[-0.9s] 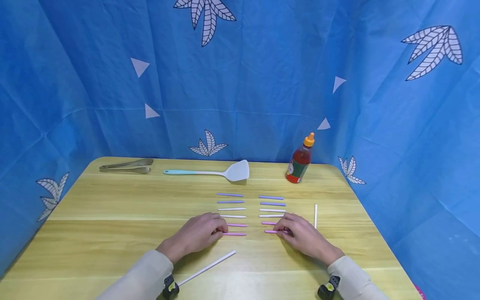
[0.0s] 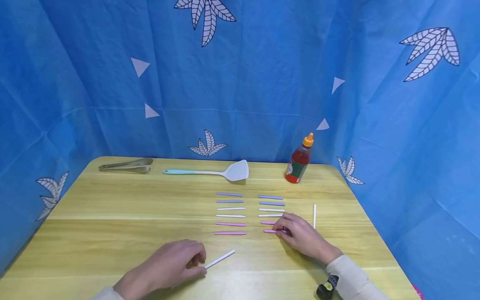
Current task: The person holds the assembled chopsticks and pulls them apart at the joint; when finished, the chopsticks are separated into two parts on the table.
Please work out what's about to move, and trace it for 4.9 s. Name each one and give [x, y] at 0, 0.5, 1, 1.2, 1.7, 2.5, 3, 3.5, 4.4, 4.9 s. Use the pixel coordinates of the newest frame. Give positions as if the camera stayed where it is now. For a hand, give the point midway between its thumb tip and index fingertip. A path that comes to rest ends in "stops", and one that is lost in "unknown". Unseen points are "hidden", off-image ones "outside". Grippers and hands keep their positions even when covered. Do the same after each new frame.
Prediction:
white chopstick tip half: [190, 277] [189, 268] [210, 252] [223, 246] [233, 240] [237, 237] [237, 237] [185, 219] [231, 240] [233, 244]
white chopstick handle half: [221, 259] [220, 258] [237, 247] [251, 242] [258, 240] [261, 237] [263, 237] [296, 219] [280, 240] [280, 241]
left hand: [207, 266] [206, 263] [223, 251] [235, 244] [238, 239] [240, 236] [239, 237] [195, 220] [237, 239] [239, 243]
right hand: [276, 231] [275, 228] [264, 225] [258, 230] [256, 237] [260, 239] [261, 239] [297, 223] [281, 241] [279, 242]

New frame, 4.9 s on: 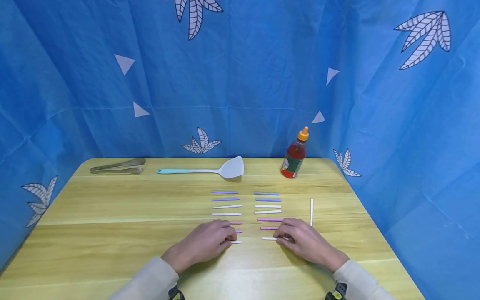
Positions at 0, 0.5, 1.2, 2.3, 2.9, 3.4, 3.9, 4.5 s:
white chopstick tip half: [310, 235] [310, 235] [311, 214] [239, 229] [234, 229] [234, 235] [208, 224] [226, 258]
white chopstick handle half: [311, 211] [311, 214] [337, 217] [269, 229] [264, 227] [264, 231] [285, 235] [274, 250]
left hand: [235, 241] [235, 241] [235, 242] [241, 221] [240, 227] [240, 231] [212, 224] [229, 255]
right hand: [276, 238] [304, 211] [326, 215] [263, 226] [257, 227] [261, 231] [282, 235] [272, 250]

